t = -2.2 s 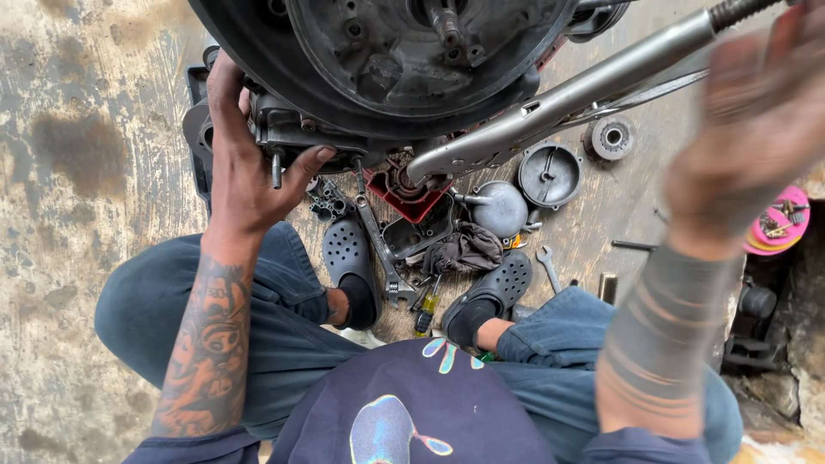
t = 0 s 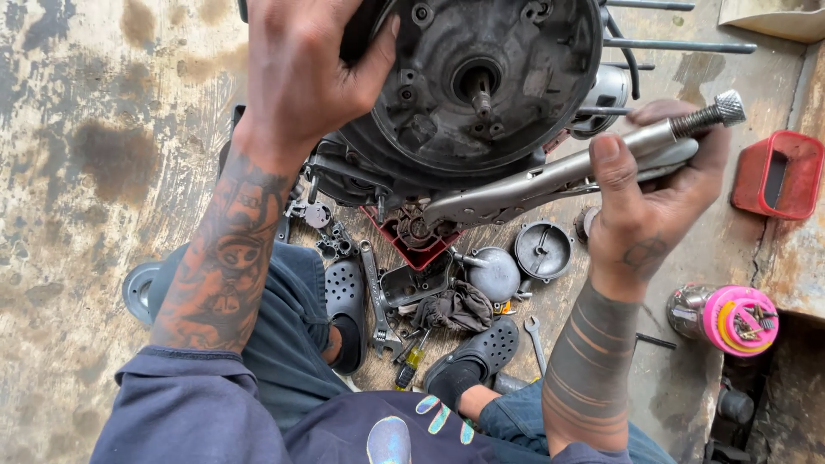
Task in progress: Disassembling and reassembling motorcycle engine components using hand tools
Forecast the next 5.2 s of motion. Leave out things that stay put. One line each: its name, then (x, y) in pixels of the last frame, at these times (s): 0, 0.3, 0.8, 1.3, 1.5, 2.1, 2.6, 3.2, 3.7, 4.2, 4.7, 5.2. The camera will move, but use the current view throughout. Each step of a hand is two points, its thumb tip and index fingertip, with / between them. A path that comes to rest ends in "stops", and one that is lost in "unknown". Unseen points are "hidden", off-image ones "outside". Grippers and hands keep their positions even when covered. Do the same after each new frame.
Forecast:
grey metal engine crankcase: (458, 90) (459, 90) (452, 95) (457, 92) (459, 91) (454, 96) (440, 103) (472, 120) (473, 118) (475, 117) (476, 116) (445, 124)
steel locking pliers: (574, 174) (583, 180) (577, 202) (586, 207) (575, 240) (560, 224) (549, 234) (577, 213) (568, 246) (564, 242) (507, 254) (494, 260)
right hand: (608, 139)/(656, 117) (690, 130)/(714, 110) (691, 157)/(706, 156) (699, 171)/(717, 174) (685, 219)/(700, 223) (665, 188)/(685, 197) (659, 216)/(672, 220) (689, 177)/(660, 193) (675, 243)/(690, 238) (666, 233)/(682, 229) (603, 257)/(618, 273) (585, 271)/(595, 279)

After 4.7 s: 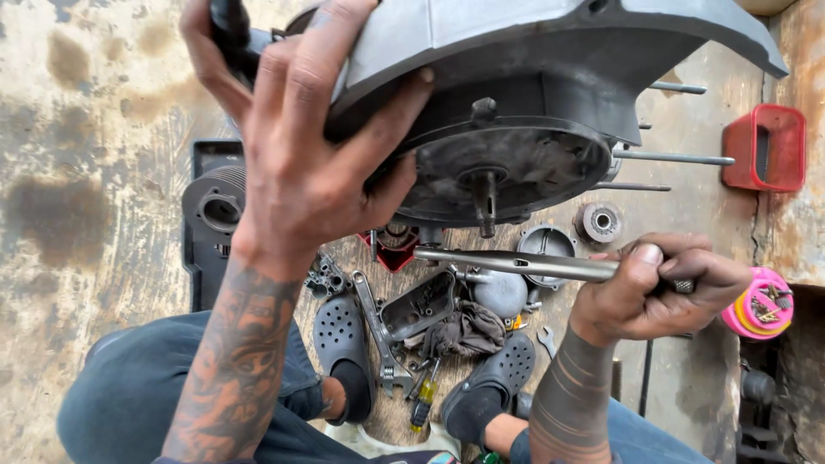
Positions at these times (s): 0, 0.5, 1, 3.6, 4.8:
grey metal engine crankcase: (490, 110) (454, 123) (438, 127) (432, 124) (434, 140)
steel locking pliers: (548, 267) (514, 280) (494, 284) (519, 251) (519, 251)
left hand: (414, 120)/(432, 80) (395, 131)/(412, 90) (408, 148)/(420, 111) (364, 202)/(321, 84) (304, 106)/(306, 112)
right hand: (658, 255)/(677, 271) (618, 270)/(631, 277) (615, 260)/(634, 272) (557, 92)/(616, 51) (747, 253)/(726, 223)

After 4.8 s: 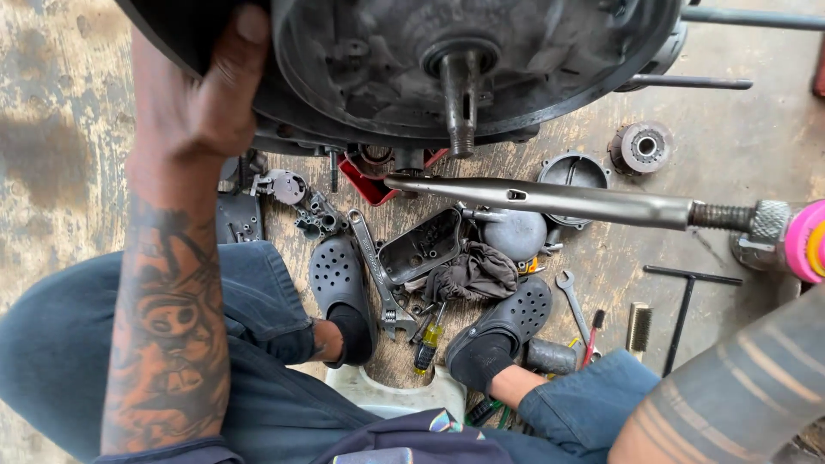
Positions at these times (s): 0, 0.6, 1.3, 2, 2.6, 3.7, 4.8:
grey metal engine crankcase: (445, 64) (459, 75) (464, 79) (430, 5) (443, 11) (439, 13) (387, 57)
steel locking pliers: (580, 204) (580, 204) (580, 204) (580, 204) (580, 204) (510, 204) (485, 208)
left hand: (260, 14)/(269, 25) (259, 21)/(275, 43) (276, 41)/(277, 43) (287, 63)/(278, 77) (306, 26)/(292, 54) (319, 38)/(293, 33) (298, 50)/(238, 92)
right hand: outside/(816, 174) (823, 196)/(758, 179) (790, 171)/(767, 145) (803, 247)/(819, 232) (720, 302)/(735, 282) (644, 177)/(658, 185) (620, 182)/(630, 192)

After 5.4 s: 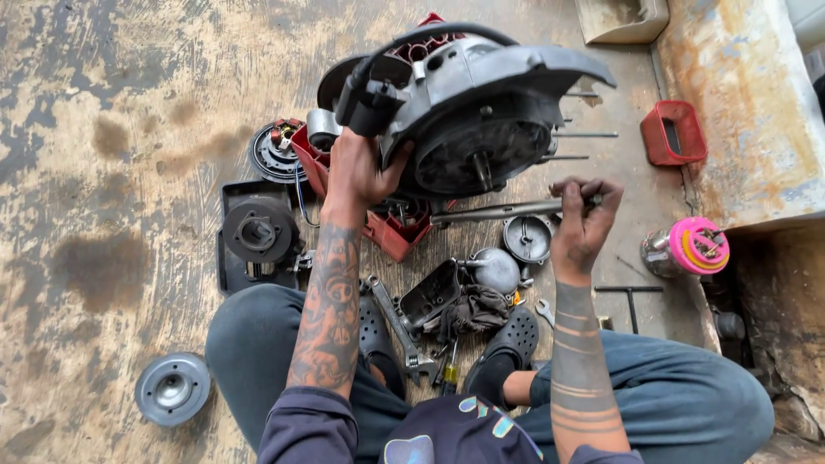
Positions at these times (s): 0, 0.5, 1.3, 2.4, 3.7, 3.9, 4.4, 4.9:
grey metal engine crankcase: (464, 126) (468, 117) (467, 143) (468, 177) (475, 175) (468, 170) (470, 156) (479, 163)
steel locking pliers: (513, 210) (519, 204) (488, 232) (489, 261) stops
left hand: (410, 144)/(388, 125) (407, 141)/(382, 130) (390, 186)/(396, 125) (408, 192)/(402, 142) (373, 146)/(404, 119) (380, 139)/(406, 118) (409, 125)/(431, 111) (410, 163)/(427, 112)
right hand: (579, 179)/(589, 188) (647, 231)/(678, 192) (544, 237)/(548, 221) (525, 202)/(552, 157) (524, 206)/(555, 144) (535, 213)/(552, 149) (535, 194)/(542, 152) (518, 190)/(534, 139)

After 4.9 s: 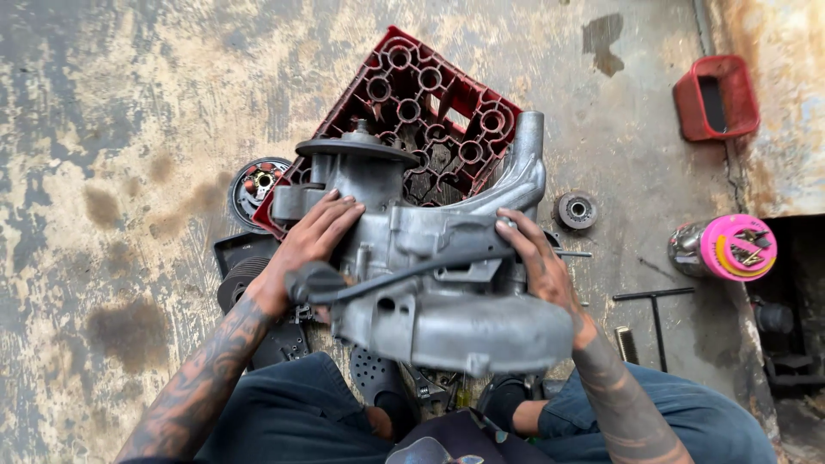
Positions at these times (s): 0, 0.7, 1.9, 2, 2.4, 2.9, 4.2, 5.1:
grey metal engine crankcase: (432, 258) (429, 270) (403, 214) (405, 205) (400, 125) (393, 112) hidden (370, 107)
steel locking pliers: (453, 359) (453, 359) (457, 350) (460, 337) (473, 260) (462, 205) (440, 172) (440, 172)
left hand: (346, 280)/(366, 201) (368, 295)/(357, 230) (336, 253)/(321, 216) (327, 242)/(309, 212) (305, 162)/(287, 169) (290, 120)/(295, 138) (379, 215)/(362, 210) (356, 270)/(341, 233)
right hand: (482, 275)/(497, 218) (487, 346)/(525, 238) (466, 279)/(477, 223) (473, 236)/(499, 190) (453, 123)/(474, 64) (454, 41)/(463, 21) unknown

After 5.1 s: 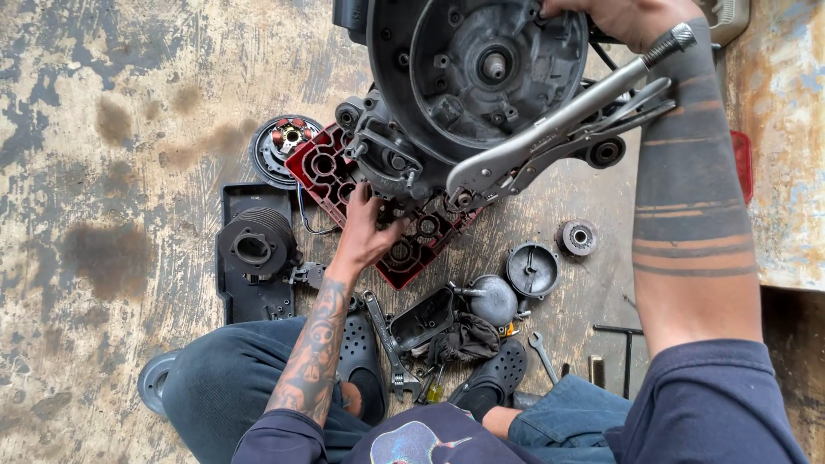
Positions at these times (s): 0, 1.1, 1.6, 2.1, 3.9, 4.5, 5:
left hand: (410, 229)/(402, 194) (418, 234)/(411, 238) (423, 219)/(417, 229) (400, 213)/(400, 211) (440, 184)/(436, 181) (443, 193)/(431, 216) (434, 209)/(423, 199)

